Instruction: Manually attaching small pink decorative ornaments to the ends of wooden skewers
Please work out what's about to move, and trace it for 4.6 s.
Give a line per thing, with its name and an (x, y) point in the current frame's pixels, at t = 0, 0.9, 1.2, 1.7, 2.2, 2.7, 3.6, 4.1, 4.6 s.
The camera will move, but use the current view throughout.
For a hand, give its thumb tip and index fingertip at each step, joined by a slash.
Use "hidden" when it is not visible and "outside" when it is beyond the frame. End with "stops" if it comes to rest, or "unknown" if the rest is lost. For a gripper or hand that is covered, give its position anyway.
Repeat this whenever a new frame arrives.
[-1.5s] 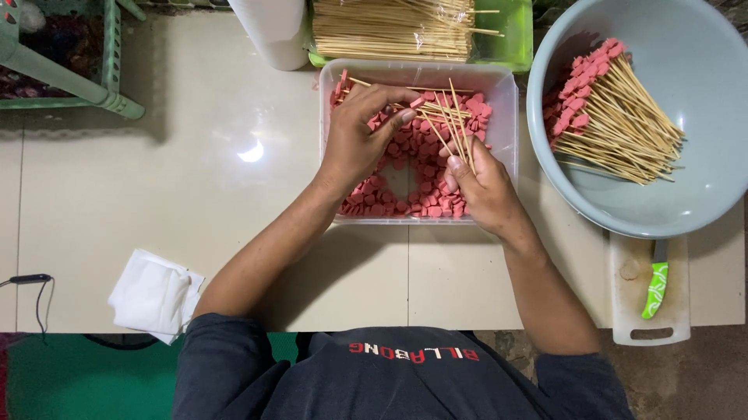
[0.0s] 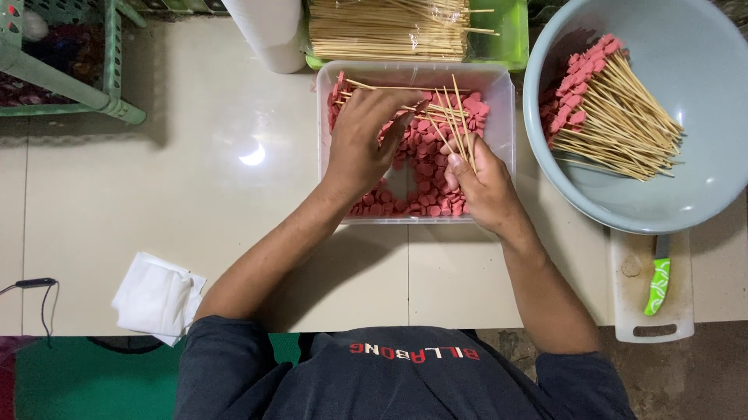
small bunch of wooden skewers: (458, 133) (426, 126) (389, 86) (370, 80) (374, 82) (378, 83) (444, 141) stops
left hand: (410, 116)/(426, 96) (410, 189)/(410, 174) (409, 189)/(407, 177) (407, 188)/(407, 178) (407, 194)/(410, 179) (411, 194)/(410, 179) (418, 193)/(428, 173) (411, 193)/(410, 181) (422, 150)/(421, 140)
right hand: (452, 155)/(439, 152) (436, 153)/(426, 146) (413, 105)/(400, 93) (394, 85)/(381, 76) (396, 87)/(386, 77) (409, 94)/(388, 81) (445, 170)/(432, 172) (453, 160)/(438, 155) (452, 163)/(441, 154)

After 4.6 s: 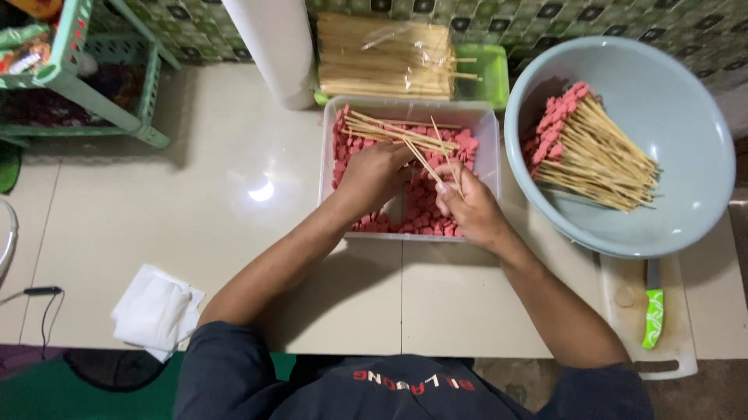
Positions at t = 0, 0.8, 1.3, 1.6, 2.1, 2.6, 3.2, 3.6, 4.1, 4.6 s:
small bunch of wooden skewers: (434, 165) (446, 160) (446, 161) (446, 160) (446, 161) (446, 162) (448, 160) (449, 159) (449, 160) (455, 157)
left hand: (412, 173)/(412, 164) (407, 128)/(407, 113) (404, 127)/(408, 115) (408, 129)/(412, 116) (406, 133)/(410, 121) (411, 135)/(410, 121) (408, 140)/(417, 122) (410, 140)/(421, 122) (408, 138)/(422, 126) (404, 164)/(409, 153)
right hand: (439, 184)/(430, 177) (446, 180)/(449, 171) (446, 182)/(446, 171) (446, 181)/(448, 170) stops

